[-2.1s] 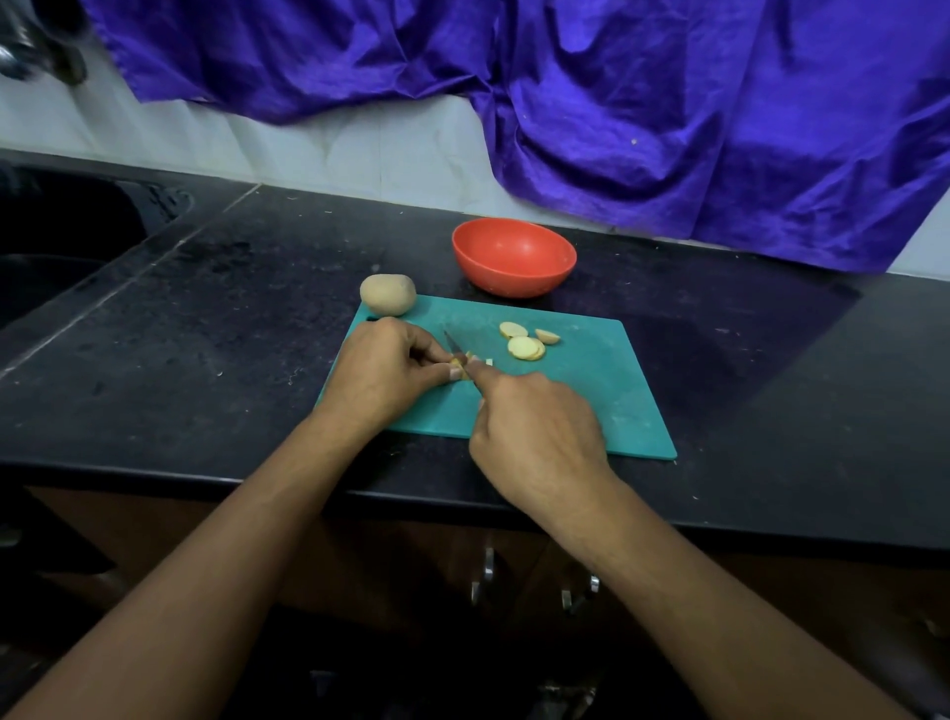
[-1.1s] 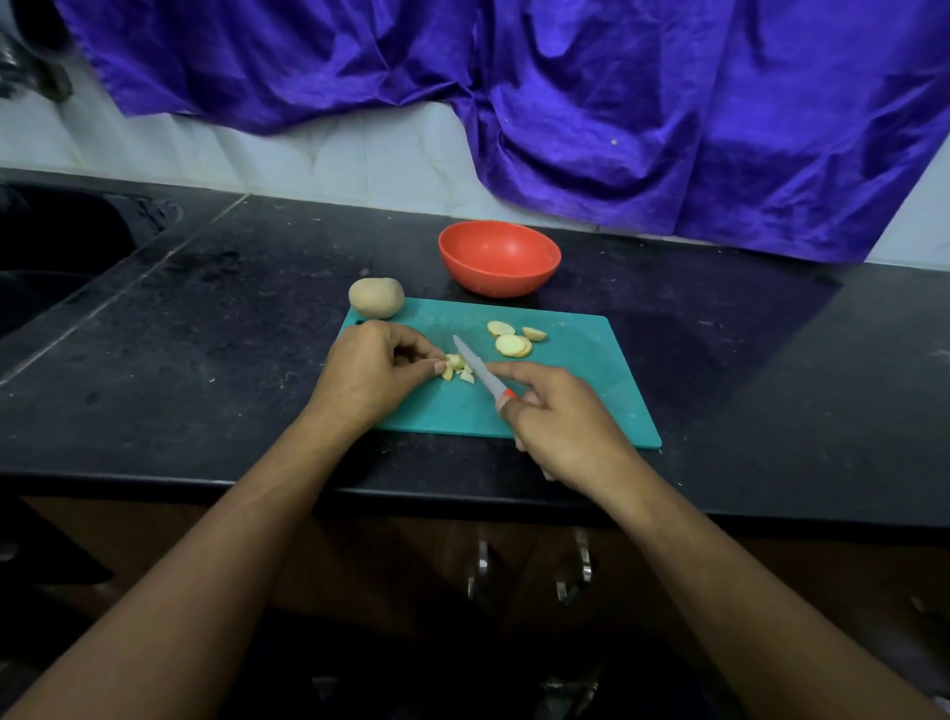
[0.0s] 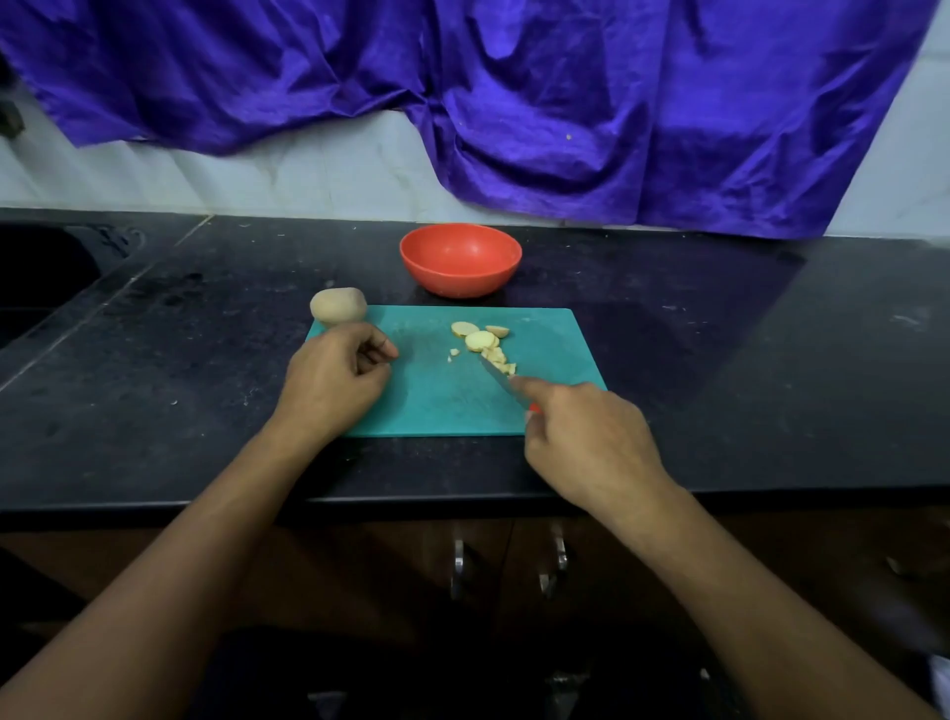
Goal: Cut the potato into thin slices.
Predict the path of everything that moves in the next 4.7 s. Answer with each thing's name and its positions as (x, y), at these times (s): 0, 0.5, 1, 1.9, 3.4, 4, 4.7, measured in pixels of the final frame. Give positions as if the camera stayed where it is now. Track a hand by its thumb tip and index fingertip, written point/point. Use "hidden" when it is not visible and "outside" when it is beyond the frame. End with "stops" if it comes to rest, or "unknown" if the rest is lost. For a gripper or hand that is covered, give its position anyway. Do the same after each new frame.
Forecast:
small knife with red handle: (514, 389) (554, 364) (552, 353) (468, 386) (519, 351) stops
bunch of diced potato bits: (500, 361) (537, 339) stops
potato end piece with skin: (497, 331) (497, 331) (481, 330) (452, 329) (454, 327) (438, 357) hidden
thin oval potato slice: (485, 344) (485, 344) (477, 339) (453, 347) (441, 339) stops
thin round potato slice: (478, 340) (478, 340) (469, 337) (439, 342) (404, 332) stops
pair of overlapping potato slices: (465, 328) (465, 328) hidden hidden hidden (430, 337) (424, 321)
left hand: (378, 367)/(392, 356) (442, 352)/(451, 341) (493, 344)/(499, 325) (430, 325)/(456, 322) (456, 325)/(454, 325) (434, 344)/(444, 344) (457, 374)/(450, 364)
right hand: (527, 401)/(505, 354) (567, 371)/(543, 338) (555, 359)/(546, 324) (483, 395)/(455, 360) (524, 356)/(517, 318) stops

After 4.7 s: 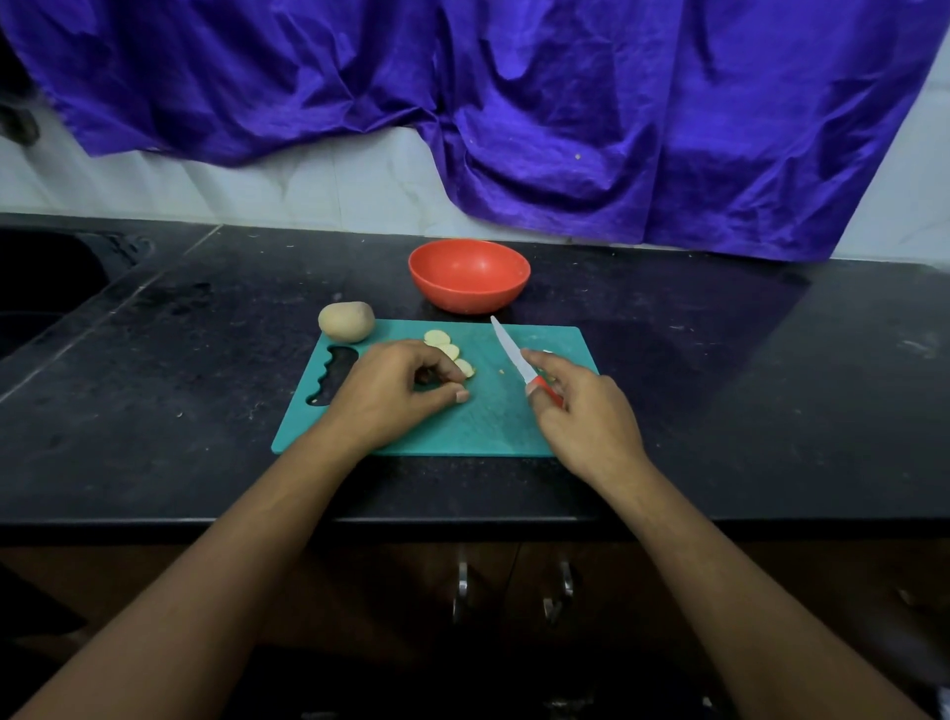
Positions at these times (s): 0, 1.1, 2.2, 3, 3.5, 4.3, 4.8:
small knife with red handle: (528, 373) (524, 374) (472, 392) (481, 400) (466, 395) (478, 400) (497, 400)
potato end piece with skin: hidden (452, 366) (450, 389) stops
left hand: (466, 392)/(459, 382) (456, 362)/(454, 349) (452, 393)/(447, 384) (454, 393)/(445, 386) (452, 395)/(448, 387) (452, 393)/(444, 389) (448, 393)/(440, 389)
right hand: (533, 379)/(527, 339) (528, 381)/(519, 344) (484, 403)/(463, 368) (494, 410)/(470, 369) (492, 417)/(464, 372) (492, 410)/(465, 367) (511, 415)/(485, 373)

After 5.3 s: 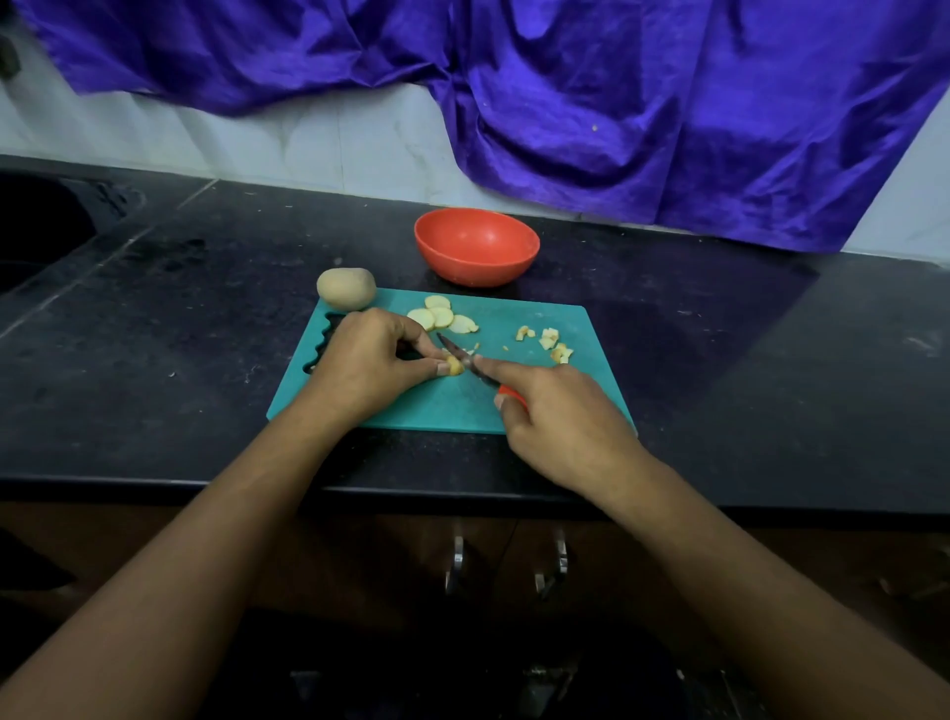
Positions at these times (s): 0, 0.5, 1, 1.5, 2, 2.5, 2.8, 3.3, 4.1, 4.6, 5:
small knife with red handle: (484, 376) (498, 372) (474, 371) (487, 384) (486, 377) (478, 377) (460, 362) (501, 388) (537, 341) (519, 361) (485, 369)
right hand: (497, 388)/(471, 343) (508, 388)/(484, 343) (487, 382)/(461, 338) (502, 395)/(468, 349) (498, 390)/(468, 348) (491, 388)/(463, 342) (486, 383)/(454, 338) (517, 395)/(483, 359) (544, 347)/(530, 310) (530, 371)/(512, 333) (494, 376)/(467, 339)

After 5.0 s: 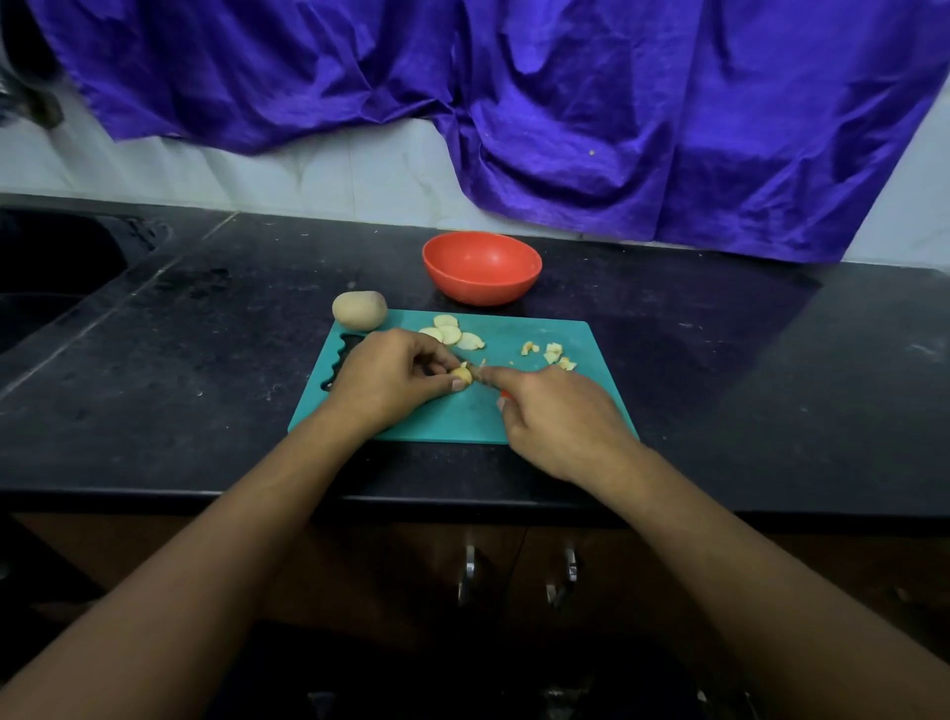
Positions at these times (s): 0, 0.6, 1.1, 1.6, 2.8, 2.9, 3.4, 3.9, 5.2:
small knife with red handle: (491, 383) (505, 367) (487, 387) (476, 383) (499, 398) (467, 415) (557, 369) (545, 338) (528, 361)
potato end piece with skin: (462, 374) (465, 373) (462, 379) (463, 377) (528, 354) (528, 354) (538, 344) stops
thin oval potato slice: (471, 341) (471, 341) (471, 341) (471, 341) (471, 341) (471, 341) (471, 341) (472, 341) (466, 378)
left hand: (464, 383)/(460, 369) (480, 376)/(452, 372) (466, 380)/(454, 372) (469, 379)/(455, 378) (400, 327)/(415, 324) (393, 325)/(413, 319) (412, 330)/(423, 331) (474, 343)/(469, 322) (460, 376)/(458, 375)
right hand: (500, 389)/(474, 354) (518, 374)/(492, 338) (496, 393)/(475, 358) (495, 405)/(467, 360) (516, 406)/(485, 365) (489, 422)/(453, 381) (566, 379)/(547, 346) (551, 345)/(545, 312) (534, 371)/(522, 332)

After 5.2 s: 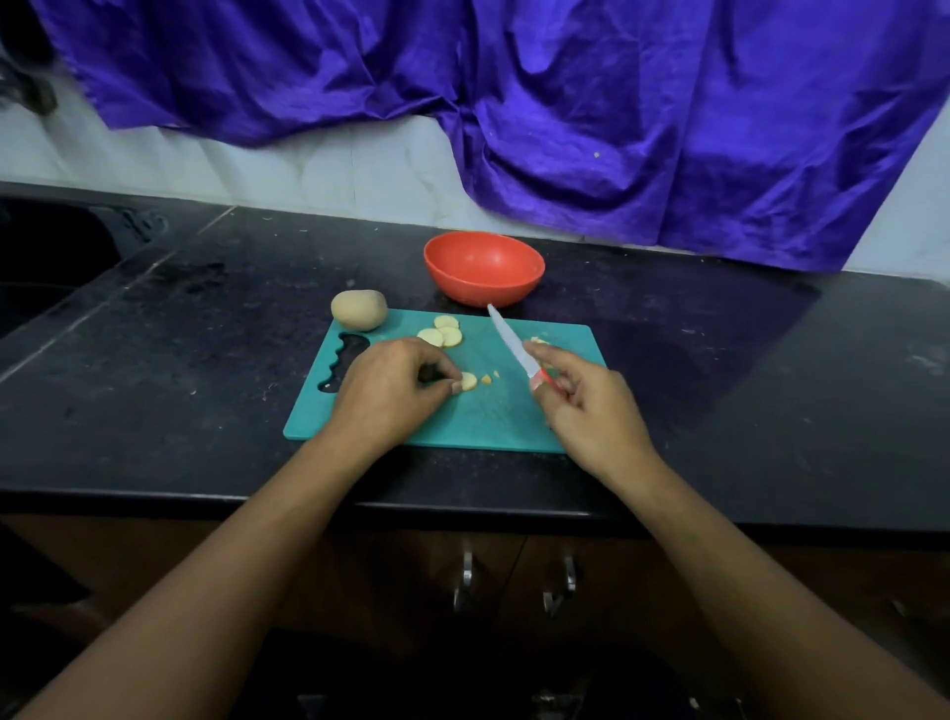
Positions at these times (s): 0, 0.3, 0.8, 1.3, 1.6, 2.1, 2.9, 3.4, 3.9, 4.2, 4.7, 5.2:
small knife with red handle: (530, 365) (512, 390) (534, 358) (544, 349) (545, 353) (542, 355) (505, 391) (503, 377) (491, 382) (476, 373) (509, 385) (475, 375)
thin round potato slice: (430, 337) (430, 337) (430, 337) (434, 339) (462, 370) stops
left hand: (460, 380)/(458, 378) (465, 383)/(443, 374) (432, 342)/(420, 319) (440, 341)/(427, 339) (453, 373)/(462, 364) (469, 381)/(459, 375) (478, 375)/(463, 369) (473, 374)/(458, 373) (472, 375)/(456, 375) (470, 377)/(458, 375) stops
right hand: (536, 376)/(525, 336) (524, 394)/(499, 357) (541, 371)/(530, 333) (551, 366)/(543, 328) (551, 368)/(544, 327) (549, 371)/(542, 329) (514, 396)/(495, 364) (514, 385)/(495, 348) (500, 388)/(482, 350) (497, 391)/(475, 351) (513, 393)/(493, 355) (497, 397)/(473, 352)

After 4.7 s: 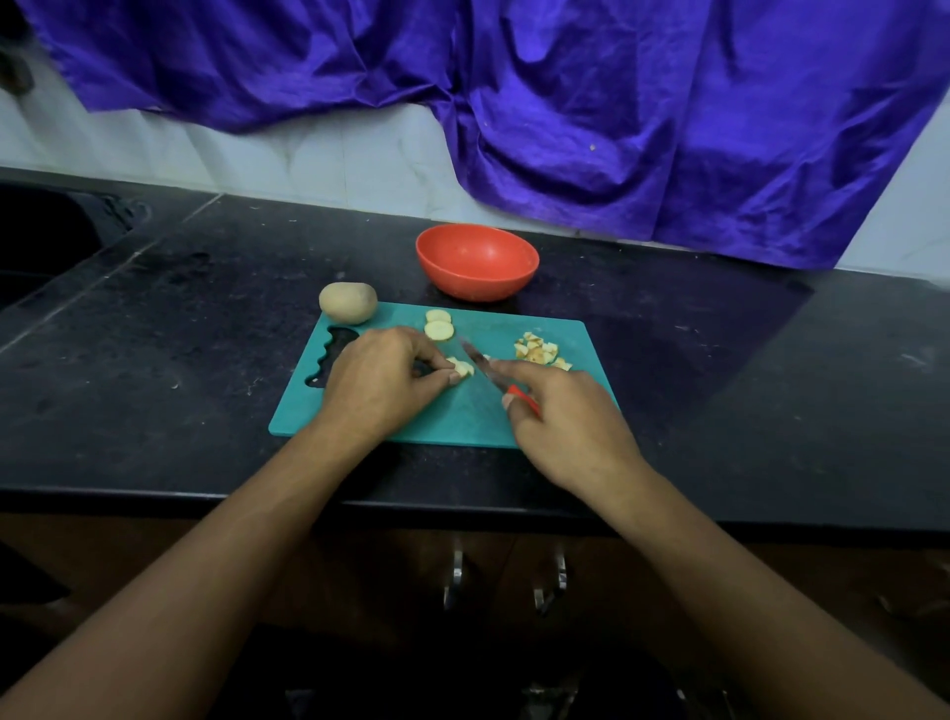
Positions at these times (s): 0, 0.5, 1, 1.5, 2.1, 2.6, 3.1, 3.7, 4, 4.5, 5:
small knife with red handle: (502, 382) (467, 371) (492, 379) (463, 372) (485, 387) (467, 380) (488, 381) (461, 378) (455, 375) (518, 383) (486, 375)
left hand: (461, 372)/(450, 372) (457, 374)/(447, 371) (456, 373)/(446, 370) (453, 375)/(443, 373) (451, 374)/(441, 371) (451, 374)/(443, 374) (448, 375)/(442, 368) (446, 372)/(442, 369) (444, 372)/(440, 369) (439, 371)/(441, 347) (439, 382)/(440, 369)
right hand: (506, 390)/(486, 350) (490, 394)/(466, 348) (499, 389)/(480, 350) (484, 392)/(462, 352) (496, 397)/(473, 357) (489, 399)/(465, 358) (498, 393)/(477, 355) (487, 398)/(459, 357) (481, 395)/(453, 355) (528, 393)/(511, 356) (502, 386)/(473, 352)

